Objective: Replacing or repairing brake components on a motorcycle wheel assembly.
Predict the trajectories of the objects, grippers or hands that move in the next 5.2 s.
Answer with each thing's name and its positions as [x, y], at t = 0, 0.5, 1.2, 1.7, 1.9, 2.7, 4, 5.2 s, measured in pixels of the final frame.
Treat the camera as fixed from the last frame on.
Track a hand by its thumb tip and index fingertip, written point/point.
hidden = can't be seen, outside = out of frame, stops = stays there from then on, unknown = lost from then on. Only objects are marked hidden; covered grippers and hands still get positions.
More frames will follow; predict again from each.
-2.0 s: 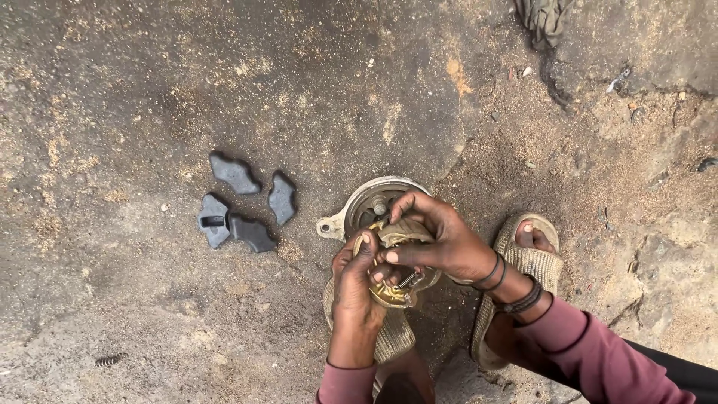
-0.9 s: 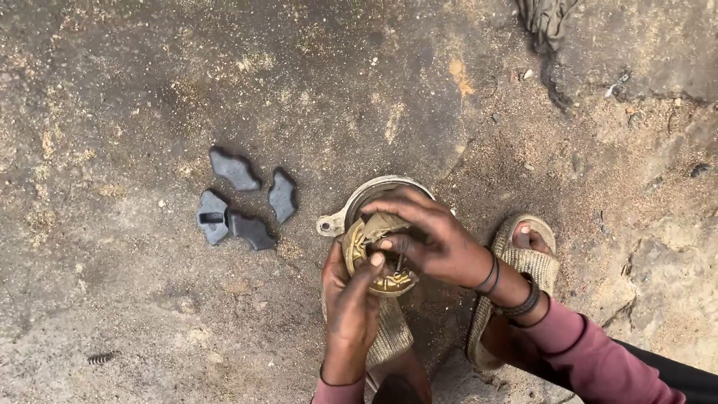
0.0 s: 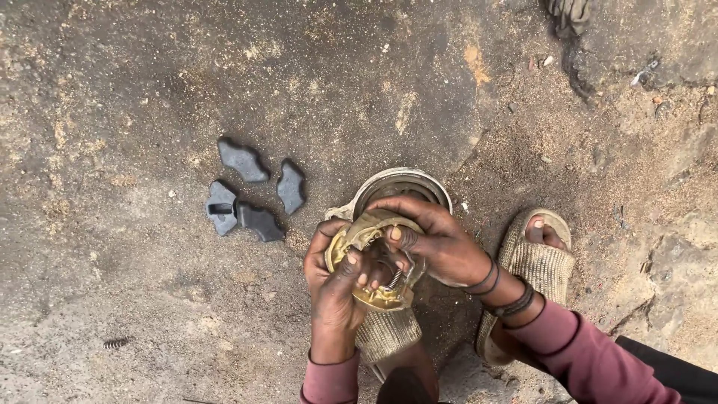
pair of brass-colored brake shoes with springs: [377, 259] [371, 248] [378, 241] [377, 238] [370, 230] [387, 240] [473, 244] [420, 272]
left hand: [355, 250]/[349, 225] [354, 235]/[341, 219] [367, 236]/[348, 226] [373, 232]/[339, 226] [366, 230]/[331, 222] [340, 224]/[357, 201] [440, 186]/[440, 203] [407, 244]/[402, 231]
right hand: [393, 232]/[370, 211] [384, 228]/[379, 195] [385, 225]/[380, 192] [394, 222]/[399, 188] [382, 221]/[379, 178] [421, 204]/[401, 175] [475, 218]/[443, 176] [426, 246]/[418, 239]

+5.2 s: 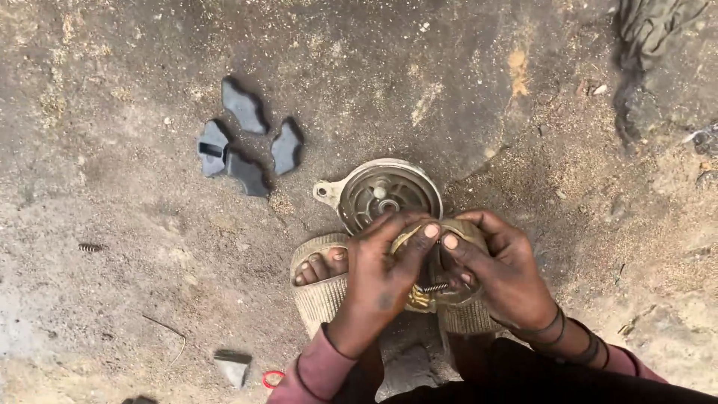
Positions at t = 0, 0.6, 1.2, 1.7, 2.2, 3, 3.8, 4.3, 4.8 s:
pair of brass-colored brake shoes with springs: [440, 265] [447, 257] [427, 269] [422, 272] [407, 247] [398, 222] [414, 212] [416, 214] [404, 225]
left hand: [436, 232]/[436, 215] [444, 231]/[442, 207] [403, 231]/[414, 215] [351, 232]/[405, 218] [391, 221]/[390, 206] [395, 203]/[385, 191] [389, 190]/[400, 186] [399, 187]/[402, 183] [382, 188]/[362, 178]
right hand: [455, 240]/[448, 229] [464, 229]/[456, 224] [473, 222]/[426, 219] [469, 211]/[426, 216] [426, 209]/[417, 206] [414, 198]/[411, 187] [434, 181]/[430, 175] [434, 175]/[425, 176] [427, 201]/[417, 186]

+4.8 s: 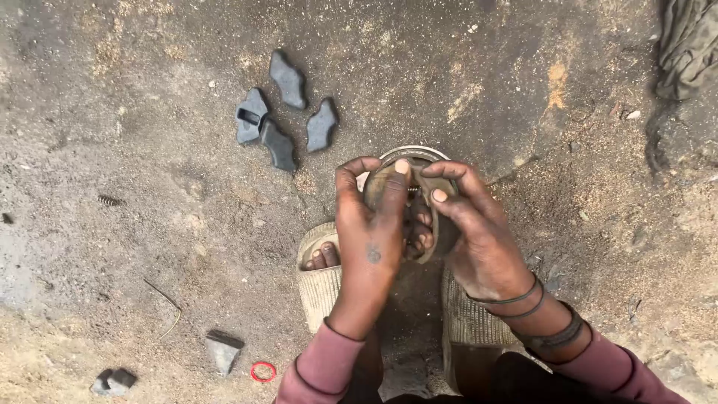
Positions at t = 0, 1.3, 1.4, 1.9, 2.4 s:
pair of brass-colored brake shoes with springs: [415, 210] [408, 188] [410, 195] [421, 201] [428, 203]
left hand: [400, 170]/[382, 163] [396, 160]/[377, 152] [398, 157]/[377, 149] [404, 157]/[386, 156] [393, 151]/[393, 159]
right hand: [440, 189]/[432, 176] [416, 163]/[402, 163] [418, 163]/[403, 161] [429, 166]/[416, 165] [433, 165]/[419, 167]

